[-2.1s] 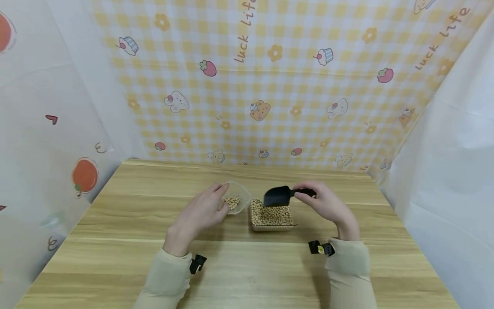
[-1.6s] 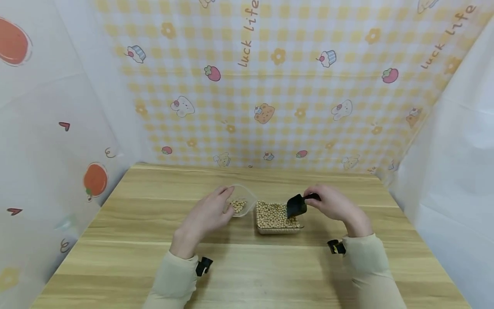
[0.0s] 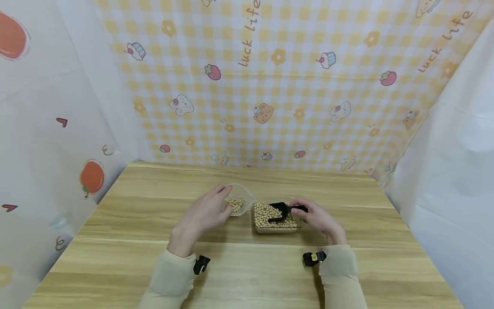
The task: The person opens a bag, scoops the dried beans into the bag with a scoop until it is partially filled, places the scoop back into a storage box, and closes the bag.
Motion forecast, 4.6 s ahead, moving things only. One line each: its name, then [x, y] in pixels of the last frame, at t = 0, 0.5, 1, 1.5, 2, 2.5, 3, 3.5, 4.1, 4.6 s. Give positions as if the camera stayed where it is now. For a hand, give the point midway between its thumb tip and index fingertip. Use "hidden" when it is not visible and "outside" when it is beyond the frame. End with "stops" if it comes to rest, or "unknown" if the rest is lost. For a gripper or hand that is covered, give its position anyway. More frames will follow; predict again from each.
black plastic scoop: [280, 211] [280, 209] [285, 199] [273, 194] [254, 197] [253, 196] [253, 196] [263, 194] [299, 199] [296, 209]
right hand: [287, 211] [292, 210] [299, 200] [287, 195] [267, 197] [265, 196] [263, 198] [277, 195] [310, 199] [303, 206]

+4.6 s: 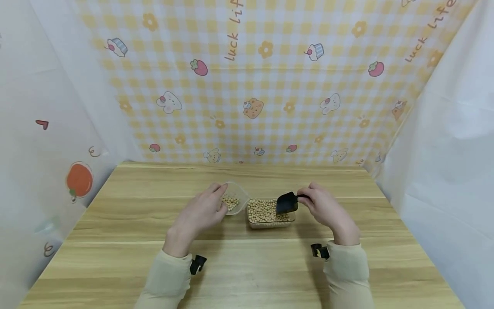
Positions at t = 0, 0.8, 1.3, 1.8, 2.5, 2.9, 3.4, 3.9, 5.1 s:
black plastic scoop: [289, 203] [276, 207] [272, 207] [269, 207] [270, 206] [270, 203] [271, 188] [250, 188] [242, 192]
right hand: [296, 200] [284, 205] [280, 207] [276, 207] [278, 205] [282, 203] [284, 190] [264, 189] [250, 196]

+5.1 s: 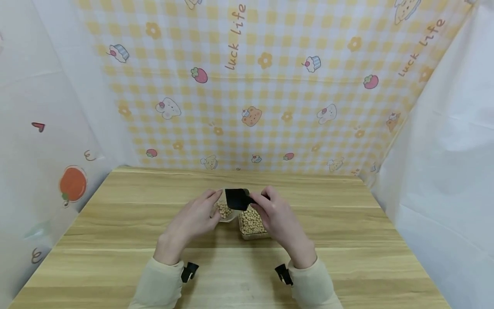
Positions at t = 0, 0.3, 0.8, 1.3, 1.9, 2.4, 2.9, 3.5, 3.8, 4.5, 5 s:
black plastic scoop: [239, 199] [245, 195] [271, 200] [277, 210] [275, 213] [271, 214] [263, 215] [264, 214] [265, 211] [269, 200] [247, 198]
right hand: [247, 203] [256, 199] [281, 201] [284, 208] [280, 210] [279, 212] [270, 214] [272, 212] [276, 210] [280, 200] [260, 198]

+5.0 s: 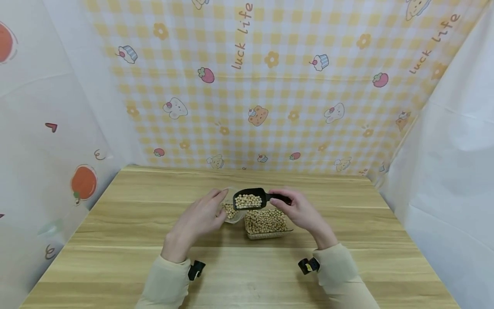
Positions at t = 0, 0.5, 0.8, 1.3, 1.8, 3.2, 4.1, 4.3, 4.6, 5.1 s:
black plastic scoop: [253, 198] [248, 195] [247, 196] [252, 191] [280, 201] [283, 216] [276, 216] [276, 215] [278, 212] [282, 201]
right hand: [267, 198] [258, 195] [254, 197] [261, 193] [287, 200] [290, 215] [283, 215] [284, 214] [288, 212] [294, 202]

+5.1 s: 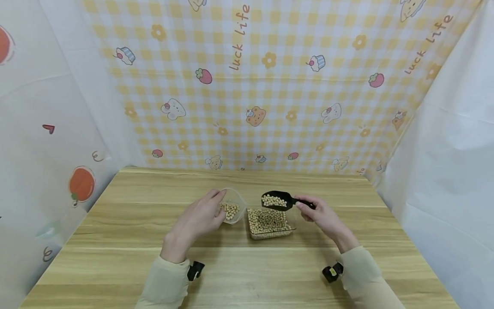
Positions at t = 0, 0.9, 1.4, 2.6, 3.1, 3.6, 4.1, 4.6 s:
black plastic scoop: [281, 201] [250, 196] [247, 198] [256, 197] [284, 204] [288, 213] [278, 214] [272, 216]
right hand: [293, 201] [262, 196] [257, 200] [268, 200] [292, 206] [292, 212] [286, 214] [280, 216]

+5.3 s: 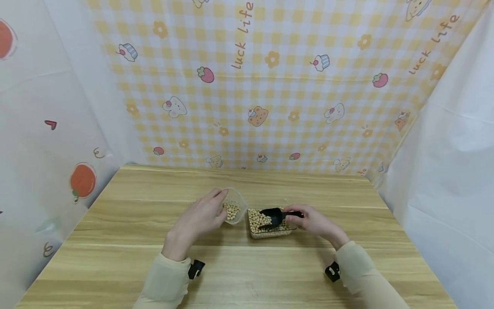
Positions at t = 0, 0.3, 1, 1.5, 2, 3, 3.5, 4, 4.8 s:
black plastic scoop: [273, 217] [274, 216] [271, 199] [247, 199] [246, 198] [275, 192] [285, 213] [284, 214] [274, 215]
right hand: [282, 216] [285, 216] [284, 200] [259, 198] [255, 197] [283, 191] [291, 211] [289, 211] [281, 215]

